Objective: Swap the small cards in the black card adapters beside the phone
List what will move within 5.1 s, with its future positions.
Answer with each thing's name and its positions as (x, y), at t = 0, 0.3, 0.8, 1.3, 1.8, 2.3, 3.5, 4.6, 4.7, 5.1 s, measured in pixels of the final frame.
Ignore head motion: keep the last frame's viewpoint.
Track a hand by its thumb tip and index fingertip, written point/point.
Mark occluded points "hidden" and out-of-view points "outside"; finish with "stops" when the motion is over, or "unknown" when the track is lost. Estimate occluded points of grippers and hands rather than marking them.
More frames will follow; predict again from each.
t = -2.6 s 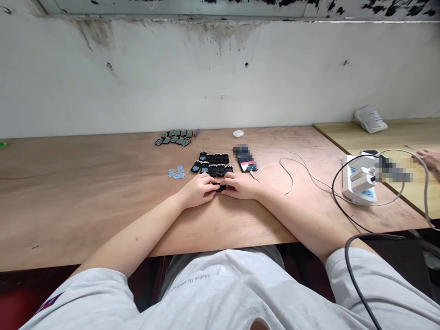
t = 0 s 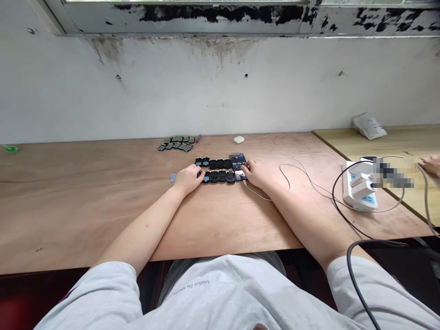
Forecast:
left hand: (204, 173)/(202, 175) (203, 168)/(203, 170) (215, 178)/(213, 169) (214, 185)/(211, 167) (214, 182)/(211, 167) (213, 179)/(210, 165) (202, 164)/(204, 162) (183, 170)/(181, 172) stops
right hand: (243, 166)/(245, 168) (242, 166)/(245, 168) (242, 166)/(245, 168) (242, 167)/(245, 165) (229, 181)/(230, 175) (227, 180)/(228, 175) (218, 180)/(222, 168) (222, 183)/(224, 176) (223, 183)/(225, 176) (225, 182)/(231, 186)

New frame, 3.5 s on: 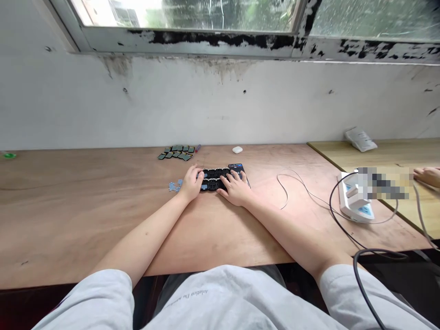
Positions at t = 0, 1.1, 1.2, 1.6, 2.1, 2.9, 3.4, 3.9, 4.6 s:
black card adapter: hidden hidden hidden (230, 200) (225, 202) (215, 205) (213, 203) (213, 200) (218, 199)
small blue card: hidden hidden hidden hidden hidden (186, 171) (205, 180) (205, 182) (217, 198)
left hand: (201, 171)/(203, 170) (182, 178)/(180, 179) (183, 178)/(181, 180) (183, 178)/(182, 180) (179, 180)/(184, 179) (185, 172)/(187, 172) (204, 181)/(205, 180) (205, 183)/(206, 182) (215, 194)/(213, 197)
right hand: (217, 188)/(221, 176) (221, 191)/(223, 183) (221, 191)/(223, 184) (223, 190)/(229, 194) (220, 211)/(227, 208) (223, 206)/(218, 205) (218, 209)/(221, 204) (219, 207)/(220, 203) (220, 204)/(225, 202)

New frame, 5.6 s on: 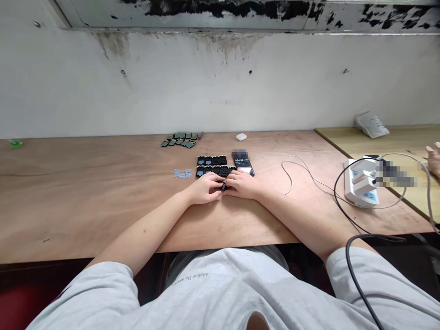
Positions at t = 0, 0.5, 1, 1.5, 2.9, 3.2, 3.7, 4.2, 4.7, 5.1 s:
black card adapter: (223, 186) (223, 185) (222, 177) (190, 158) (201, 160) stops
black card adapter: (232, 169) (232, 169) hidden hidden (232, 173) (232, 181) (221, 189) stops
small blue card: (223, 185) (223, 183) hidden hidden (201, 162) stops
small blue card: hidden hidden hidden hidden hidden hidden (187, 170) (208, 172) (213, 177) (220, 185)
left hand: (220, 192)/(226, 190) (218, 189)/(225, 188) (216, 181)/(219, 179) (188, 161)/(188, 161) (180, 170)/(185, 169) (187, 171)/(186, 170) (189, 171)/(185, 173) (207, 174)/(208, 175) (212, 177)/(213, 176) (219, 184)/(223, 185)
right hand: (222, 193)/(229, 188) (224, 191)/(229, 188) (225, 184)/(225, 179) (228, 185)/(225, 184) (229, 177)/(233, 177) (226, 187)/(232, 187) (226, 191)/(225, 189) (226, 193)/(224, 190) (227, 189)/(225, 189) (227, 188)/(223, 189)

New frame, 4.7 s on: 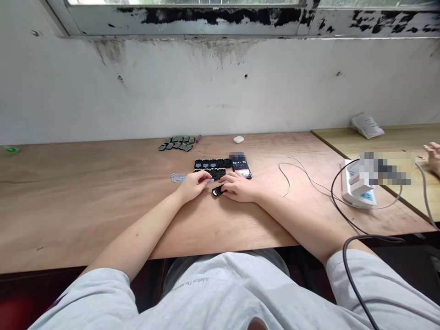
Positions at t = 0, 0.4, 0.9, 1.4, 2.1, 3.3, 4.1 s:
small blue card: (211, 181) (218, 188) (218, 190) (220, 190) (219, 190) hidden hidden
left hand: (210, 180)/(211, 180) (217, 188)/(221, 188) (216, 188)/(223, 186) (217, 193)/(220, 194) (218, 195)/(221, 195) (219, 194)/(221, 193) (218, 194)/(220, 190)

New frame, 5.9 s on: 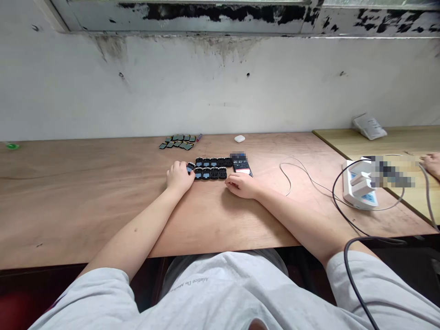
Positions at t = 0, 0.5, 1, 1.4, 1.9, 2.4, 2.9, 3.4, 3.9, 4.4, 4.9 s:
black card adapter: (190, 168) (190, 169) (192, 172) (194, 172) stops
small blue card: (189, 170) (189, 171) hidden hidden hidden hidden hidden hidden hidden (198, 174) (198, 174)
left hand: (191, 171)/(188, 167) (190, 171)/(187, 167) (193, 174)/(190, 171) (196, 174)/(192, 173) (200, 175)/(196, 174) (197, 173)/(195, 175) (192, 175)/(192, 176) (193, 174)/(192, 176) (193, 174)/(192, 176) (190, 177)/(192, 178) (188, 171)/(189, 171)

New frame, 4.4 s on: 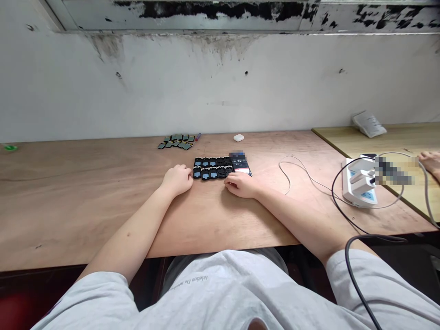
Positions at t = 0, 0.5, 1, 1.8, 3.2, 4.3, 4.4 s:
black card adapter: (227, 160) (227, 160) (228, 164) (229, 170) (215, 192) (219, 191) (219, 191)
left hand: (189, 177)/(191, 178) (187, 171)/(188, 171) (186, 169)/(188, 168) (184, 171)/(188, 169) (217, 185)/(215, 185) (217, 191)/(217, 192) (217, 190)/(217, 192)
right hand: (228, 185)/(226, 187) (228, 183)/(227, 186) (220, 174)/(222, 165) (225, 177)/(230, 178) (220, 198)/(216, 193) (223, 194)/(220, 193) (223, 194)/(219, 193)

